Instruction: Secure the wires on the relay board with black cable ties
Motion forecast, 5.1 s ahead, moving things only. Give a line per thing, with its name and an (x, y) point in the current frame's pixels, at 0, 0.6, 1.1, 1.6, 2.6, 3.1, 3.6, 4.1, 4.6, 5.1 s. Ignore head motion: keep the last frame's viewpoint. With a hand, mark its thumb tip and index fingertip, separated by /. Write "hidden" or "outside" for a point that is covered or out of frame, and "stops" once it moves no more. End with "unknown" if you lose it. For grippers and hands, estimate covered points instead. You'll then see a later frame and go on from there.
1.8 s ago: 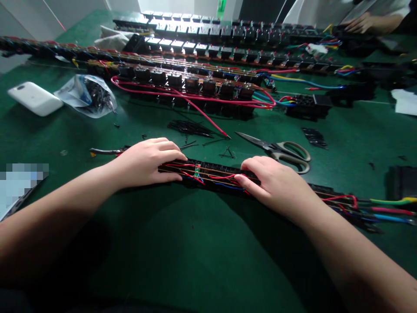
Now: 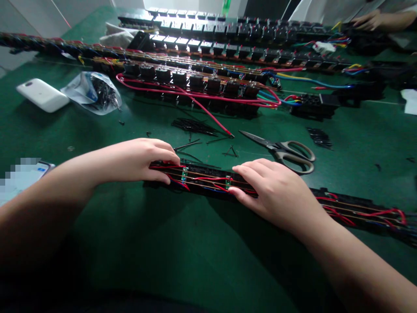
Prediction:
long black relay board with red wires: (268, 191) (286, 207) (293, 208) (277, 201) stops
black cable tie: hidden (205, 163) (205, 163) (205, 163) (203, 163) (205, 164) (205, 164) (205, 165) (198, 170) (194, 166)
left hand: (173, 179)/(180, 169) (192, 193)/(198, 183) (191, 156)/(190, 157) (193, 163)/(196, 165) (188, 157)/(193, 156) (191, 164)/(195, 166) (191, 162)/(194, 164) (191, 161)/(192, 161) (191, 160)/(191, 162) (190, 153)/(189, 155)
right hand: (231, 185)/(234, 175) (226, 200)/(229, 189) (212, 192)/(218, 181) (221, 171)/(221, 163) (221, 171)/(219, 171) stops

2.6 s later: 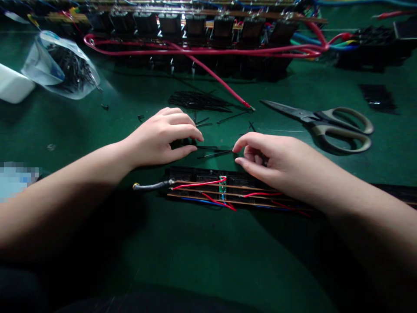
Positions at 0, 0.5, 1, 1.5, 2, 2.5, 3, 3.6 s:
black cable tie: (216, 150) (218, 153) (218, 152) (218, 154) (209, 161) (204, 156) (217, 147) (217, 149)
left hand: (195, 145)/(200, 142) (200, 154)/(204, 156) (199, 151)/(203, 152) (199, 149)/(200, 149) (199, 148)/(199, 150) (197, 140)/(196, 142) stops

